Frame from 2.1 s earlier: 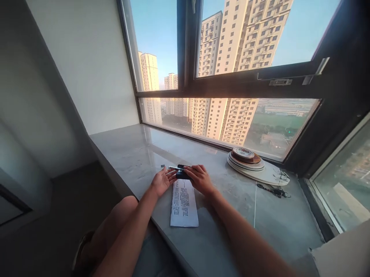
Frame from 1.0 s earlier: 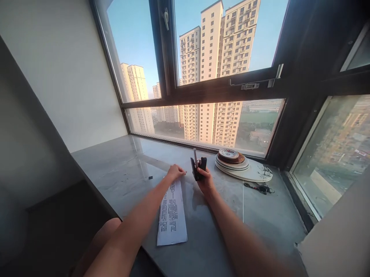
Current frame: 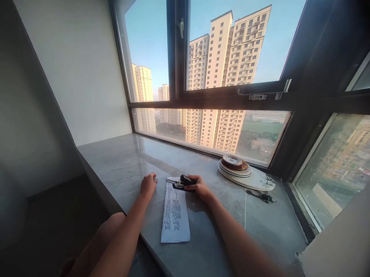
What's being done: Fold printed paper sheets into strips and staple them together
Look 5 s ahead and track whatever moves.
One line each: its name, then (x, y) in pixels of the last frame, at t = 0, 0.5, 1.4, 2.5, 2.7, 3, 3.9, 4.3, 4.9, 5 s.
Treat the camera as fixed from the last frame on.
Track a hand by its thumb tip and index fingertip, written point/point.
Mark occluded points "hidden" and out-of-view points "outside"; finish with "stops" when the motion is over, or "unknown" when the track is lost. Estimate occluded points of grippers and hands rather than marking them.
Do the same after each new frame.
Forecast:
black stapler: (184, 183) (184, 182) (182, 185) (181, 186) (181, 186) (182, 186) (177, 193) (174, 190) (179, 193) (184, 193)
folded printed paper strip: (175, 209) (175, 209) (175, 209) (175, 209) (175, 209) (175, 209) (175, 209) (175, 209) (186, 210) (193, 210)
small strip of staples: (155, 178) (155, 177) (167, 184) hidden hidden hidden hidden hidden hidden hidden
left hand: (156, 181)/(158, 178) (158, 177)/(159, 175) (167, 182)/(166, 181) (171, 188)/(172, 185) (171, 188)/(172, 186) (171, 188)/(172, 187) (172, 196)/(172, 188) (169, 191)/(168, 182) (165, 183)/(168, 180) (165, 182)/(168, 181)
right hand: (185, 189)/(183, 182) (184, 187)/(183, 181) (183, 191)/(181, 182) (182, 192)/(179, 183) (182, 192)/(179, 183) (183, 192)/(179, 182) (180, 198)/(175, 191) (174, 197)/(172, 190) (181, 200)/(181, 194) (186, 200)/(186, 194)

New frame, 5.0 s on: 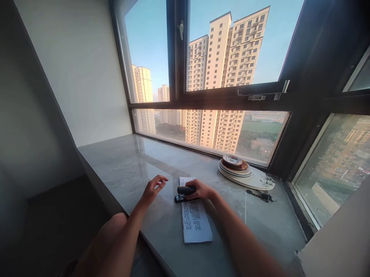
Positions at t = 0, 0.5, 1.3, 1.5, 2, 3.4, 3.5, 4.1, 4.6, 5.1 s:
black stapler: (185, 193) (187, 195) (186, 194) (184, 195) (182, 196) (201, 176) (200, 176) (196, 183) (194, 185) (193, 187)
folded printed paper strip: (194, 210) (197, 212) (195, 211) (192, 212) (192, 212) (187, 206) (185, 202) (181, 198) (177, 197) (176, 195)
left hand: (166, 182)/(169, 181) (188, 180)/(191, 177) (161, 180)/(162, 177) (161, 180)/(162, 177) (161, 180)/(161, 177) (186, 205)/(190, 191) (183, 200)/(187, 189) (188, 203)/(195, 197) (185, 195)/(189, 191) (185, 201)/(188, 195)
right hand: (187, 200)/(187, 194) (190, 202)/(189, 195) (189, 201)/(188, 194) (186, 201)/(186, 195) (185, 202)/(185, 196) (202, 178)/(200, 174) (203, 179)/(200, 172) (201, 184)/(193, 177) (199, 186)/(191, 183) (192, 178)/(192, 186)

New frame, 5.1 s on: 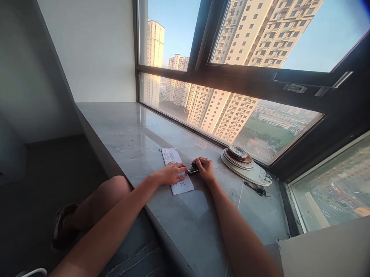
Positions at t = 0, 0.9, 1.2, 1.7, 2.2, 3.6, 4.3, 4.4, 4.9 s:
left hand: (184, 178)/(188, 173) (185, 182)/(191, 178) (185, 184)/(193, 179) (184, 183)/(192, 179) (184, 183)/(191, 179) (183, 183)/(190, 178) (184, 183)/(191, 180) (184, 183)/(191, 180) (183, 184)/(188, 182)
right hand: (196, 158)/(194, 166) (194, 159)/(193, 168) (193, 160)/(192, 170) (192, 161)/(193, 172) (191, 162)/(193, 172) (189, 161)/(184, 168) (191, 160)/(184, 165) (190, 160)/(184, 165) (186, 164)/(183, 167)

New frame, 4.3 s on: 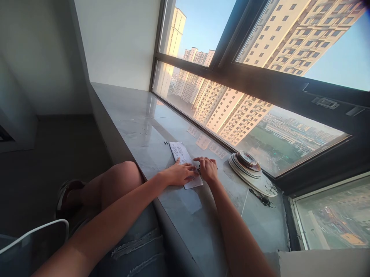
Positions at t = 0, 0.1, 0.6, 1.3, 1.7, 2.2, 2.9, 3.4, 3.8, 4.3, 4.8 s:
black stapler: (199, 168) (199, 169) (204, 168) (211, 167) stops
folded printed paper strip: (185, 165) (185, 165) (185, 165) (188, 167) (190, 169) (195, 170) (194, 175) (182, 186) (179, 191) (179, 193) (178, 194)
left hand: (192, 179)/(200, 178) (192, 179)/(200, 178) (192, 180)/(196, 179) (190, 182)/(198, 180) (194, 186)/(199, 182) (196, 189)/(205, 181) (192, 175)/(195, 169) (189, 169)/(190, 168) (185, 174)/(192, 170) (186, 176)/(192, 165) (187, 176)/(193, 165)
right hand: (202, 158)/(193, 161) (201, 158)/(193, 162) (196, 161)/(192, 163) (210, 158)/(208, 162) stops

